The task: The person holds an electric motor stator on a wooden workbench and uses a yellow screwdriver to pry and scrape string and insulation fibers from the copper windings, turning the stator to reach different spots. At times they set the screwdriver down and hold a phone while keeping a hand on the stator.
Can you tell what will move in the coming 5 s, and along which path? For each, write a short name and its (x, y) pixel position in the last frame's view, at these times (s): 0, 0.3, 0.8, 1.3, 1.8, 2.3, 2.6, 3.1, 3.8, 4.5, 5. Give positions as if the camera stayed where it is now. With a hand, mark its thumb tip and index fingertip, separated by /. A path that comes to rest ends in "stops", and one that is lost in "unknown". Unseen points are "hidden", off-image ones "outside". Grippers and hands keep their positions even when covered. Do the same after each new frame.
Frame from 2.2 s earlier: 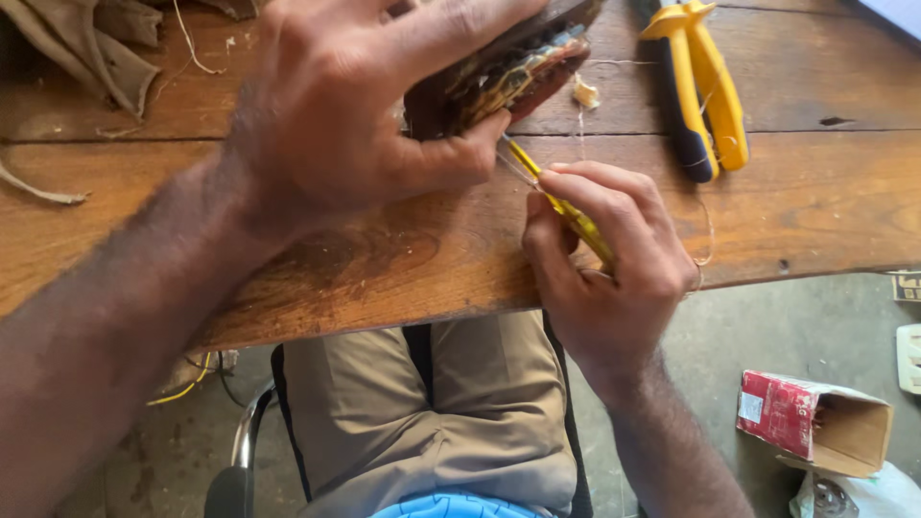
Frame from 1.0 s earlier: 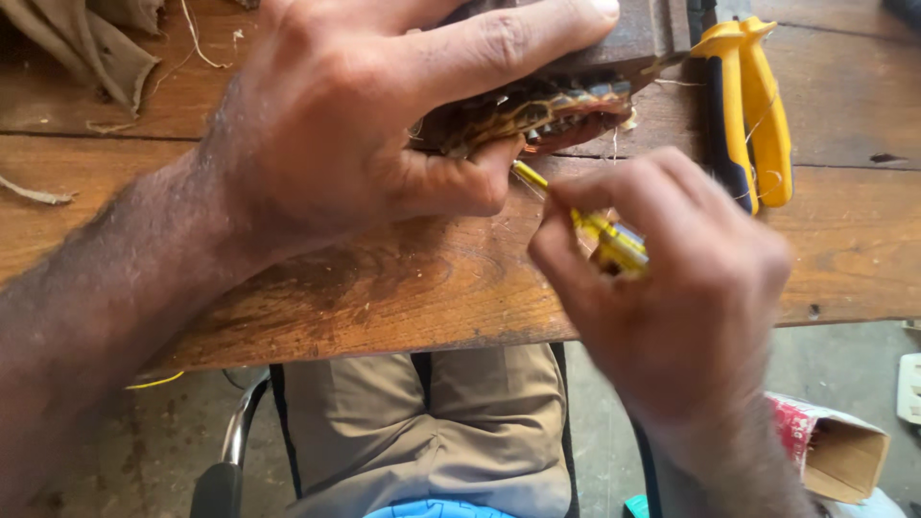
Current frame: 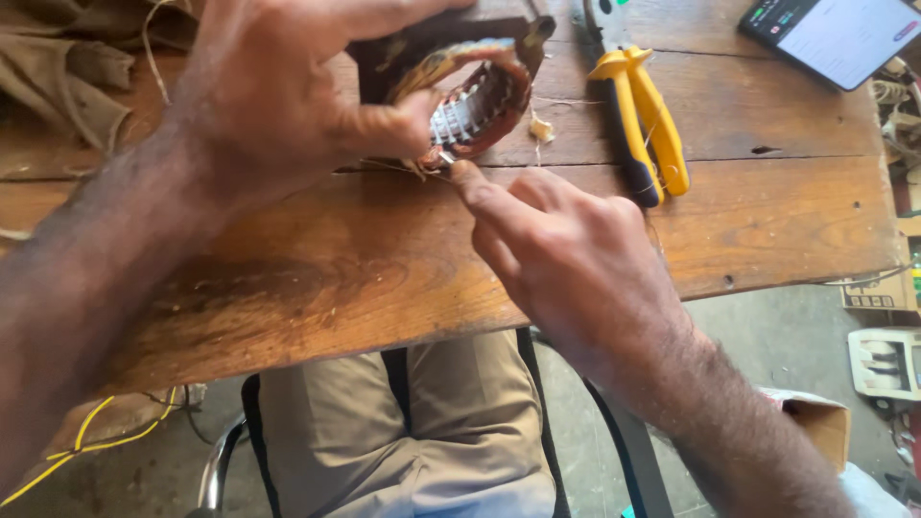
motor stator with copper windings: (453, 79) (470, 85) (480, 89) (448, 67) (462, 71) (458, 75) (356, 45) (286, 15) outside (289, 16) (289, 2)
yellow screwdriver: (475, 206) (484, 218) (494, 215) (557, 209) (547, 200) (544, 198) (539, 211) (426, 146) (377, 127) (341, 111) (359, 108)
left hand: (431, 139)/(430, 14) (439, 142)/(472, 36) (469, 147)/(481, 37) (441, 146)/(439, 2) (429, 147)/(434, 134) (404, 122)/(421, 97) (301, 103)/(296, 94) (243, 78)/(229, 58) (220, 93)/(220, 47) (278, 136)/(261, 16) (296, 123)/outside
right hand: (485, 228)/(463, 171) (503, 261)/(472, 177) (475, 247)/(475, 195) (536, 193)/(546, 158) (530, 190)/(540, 156) (524, 187)/(537, 161) (519, 199)/(529, 176) (442, 160)/(426, 135) (392, 130)/(382, 112) (365, 135)/(335, 96) (365, 126)/(353, 92)

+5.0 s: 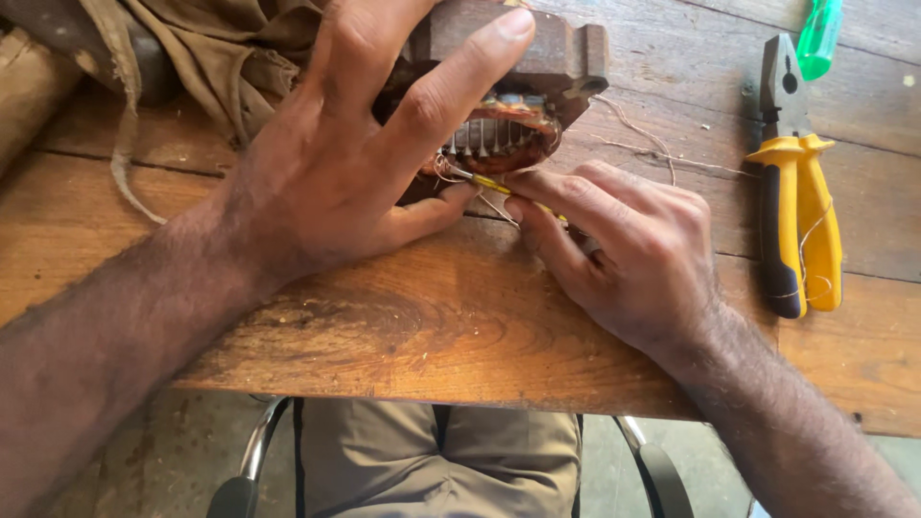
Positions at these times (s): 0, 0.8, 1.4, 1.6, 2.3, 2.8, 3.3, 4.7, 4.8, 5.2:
motor stator with copper windings: (486, 89) (475, 81) (475, 59) (478, 56) (461, 42) (432, 42) (464, 55) (486, 81) (490, 78) (491, 70)
yellow screwdriver: (518, 196) (547, 178) (541, 179) (540, 183) (557, 156) (555, 183) (563, 182) (537, 188) (544, 186) (540, 176)
left hand: (445, 194)/(476, 71) (479, 182)/(483, 12) (476, 175)/outside (477, 172)/outside (468, 160)/outside (446, 159)/outside (457, 174)/(485, 26) (460, 157)/(520, 54) (461, 161)/(517, 50) (454, 155)/(516, 45)
right hand: (518, 214)/(516, 179) (525, 182)/(530, 165) (514, 179)/(523, 158) (519, 181)/(530, 162) (530, 145)/(538, 133) (536, 176)/(532, 140) (541, 178)/(535, 142) (542, 223)/(534, 180) (549, 216)/(542, 178) (548, 208)/(540, 169)

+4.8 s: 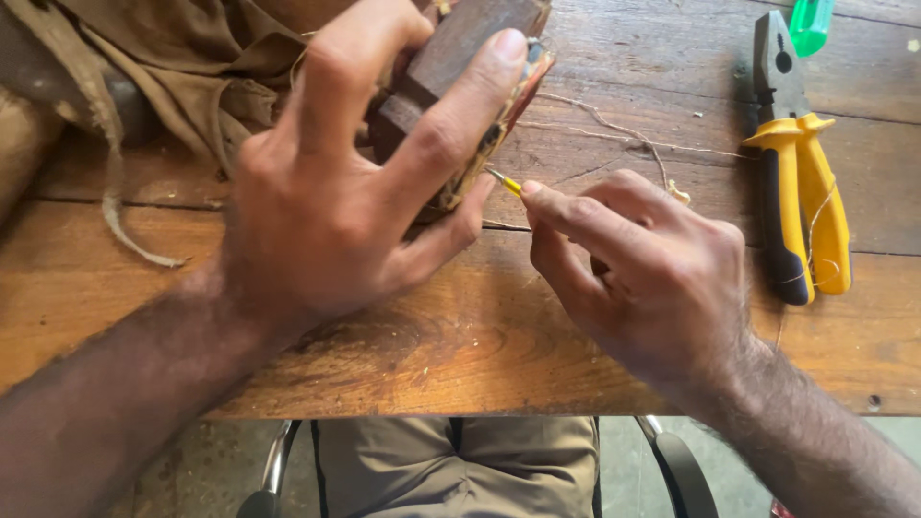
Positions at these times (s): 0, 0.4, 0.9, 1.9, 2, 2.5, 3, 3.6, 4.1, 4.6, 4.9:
motor stator with copper windings: (460, 101) (461, 93) (458, 87) (441, 66) (430, 60) (425, 58) (423, 65) (432, 76) (426, 60) (428, 43) (431, 45)
yellow screwdriver: (530, 199) (525, 190) (515, 190) (509, 170) (490, 171) (492, 185) (475, 164) (520, 180) (525, 174) (530, 154) (534, 165)
left hand: (441, 183)/(483, 75) (433, 178)/(482, 70) (466, 153)/(516, 36) (395, 124)/(458, 26) (383, 118)/(445, 24) (355, 116)/(417, 50) (352, 117)/(419, 42) (357, 125)/(419, 40) (374, 120)/(437, 22) (365, 109)/(438, 23) (369, 88)/(407, 29)
right hand: (538, 228)/(527, 192) (535, 221)/(524, 183) (530, 233)/(517, 190) (529, 199)/(516, 172) (512, 196)/(496, 168) (495, 195)/(476, 162) (487, 177)/(481, 153) (473, 168)/(482, 146) (470, 159)/(464, 144) (507, 164)/(501, 121) (506, 175)/(511, 146)

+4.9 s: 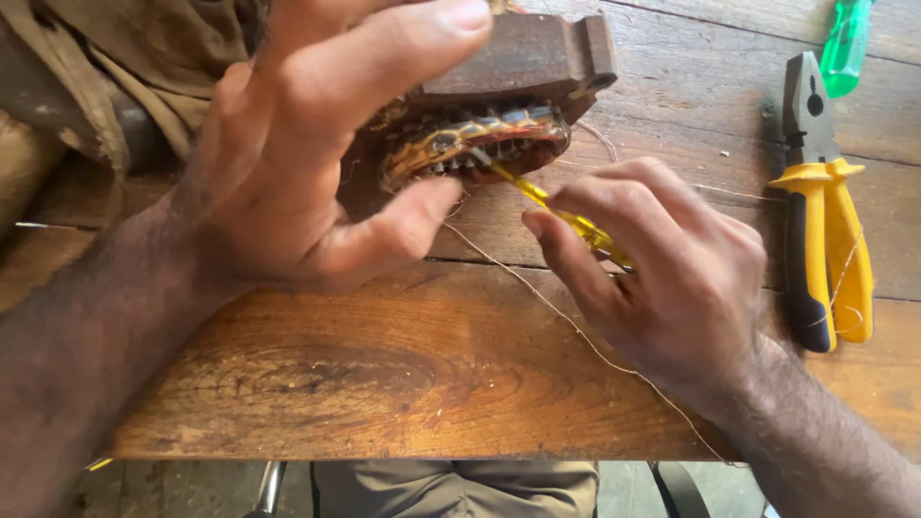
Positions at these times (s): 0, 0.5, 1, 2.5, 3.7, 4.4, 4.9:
motor stator with copper windings: (475, 98) (400, 49) (441, 93) (444, 108) (447, 108) (435, 93) (450, 101)
yellow screwdriver: (573, 219) (599, 191) (673, 172) (600, 262) (628, 217) (628, 218) (637, 225)
left hand: (405, 139)/(451, 80) (326, 13)/(342, 19) (471, 202)/(496, 117) (455, 192)/(436, 141) (485, 202)/(413, 176) (474, 196)/(425, 164) (474, 202)/(432, 159)
right hand: (541, 226)/(550, 199) (580, 212)/(592, 196) (653, 202)/(696, 197) (599, 286)/(655, 279) (611, 205)/(690, 183) (660, 223)/outside (623, 211)/(756, 186)

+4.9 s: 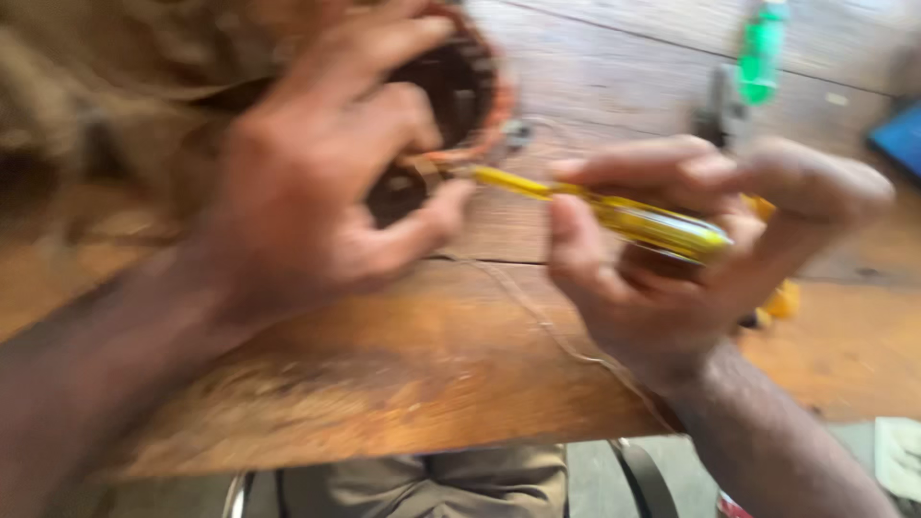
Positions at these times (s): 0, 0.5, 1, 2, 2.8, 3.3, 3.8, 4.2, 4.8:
motor stator with copper windings: (424, 98) (445, 103) (433, 100) (425, 94) (410, 115) (411, 119) (409, 120) (408, 120) (400, 124)
yellow screwdriver: (597, 206) (588, 223) (641, 208) (629, 193) (621, 223) (610, 230) (604, 242) (604, 240) (615, 255)
left hand: (450, 192)/(410, 152) (466, 195)/(430, 147) (437, 192)/(433, 133) (435, 186)/(433, 122) (472, 218)/(442, 155) (466, 218)/(442, 154) (467, 219)/(447, 156) (470, 211)/(455, 169) (468, 214)/(453, 183)
right hand: (583, 197)/(692, 164) (632, 196)/(695, 157) (650, 194)/(776, 177) (612, 185)/(714, 162) (606, 197)/(685, 185) (584, 214)/(669, 203) (578, 221)/(650, 209) (571, 220)/(642, 215) (574, 222)/(653, 229)

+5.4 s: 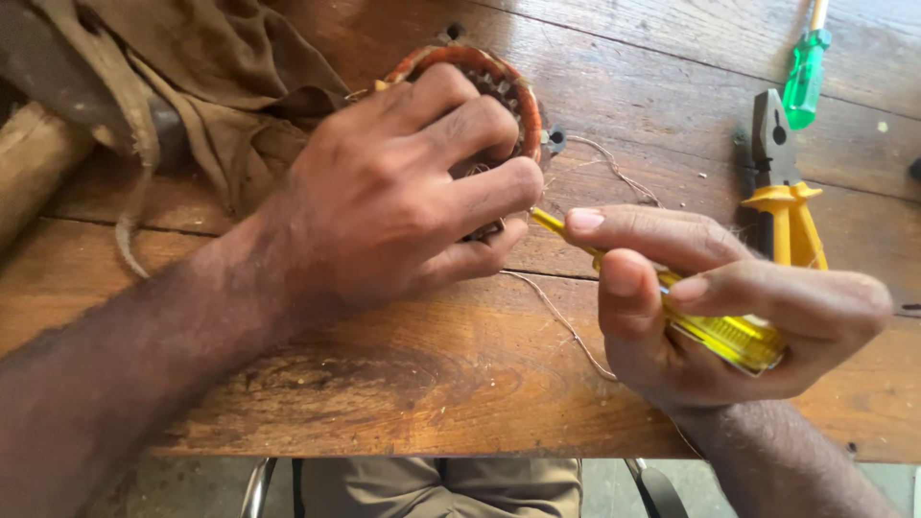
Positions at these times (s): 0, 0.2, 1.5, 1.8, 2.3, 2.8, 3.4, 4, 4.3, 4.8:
motor stator with copper windings: (458, 132) (458, 133) (470, 155) (465, 154) (462, 150) (451, 146) (461, 150) (461, 156) (460, 155) (464, 161)
yellow screwdriver: (662, 285) (687, 287) outside outside (884, 212) (711, 270) outside outside outside hidden
left hand: (513, 236)/(520, 190) (527, 228)/(525, 186) (530, 241)/(506, 210) (520, 237)/(501, 203) (517, 237)/(504, 199) (520, 241)/(499, 189) (525, 225)/(503, 188) (521, 236)/(499, 199) (522, 239)/(499, 198) (515, 250)/(488, 207)
right hand: (623, 259)/(686, 273) (654, 244)/(713, 256) outside outside outside (720, 231)/(699, 175) outside outside outside outside

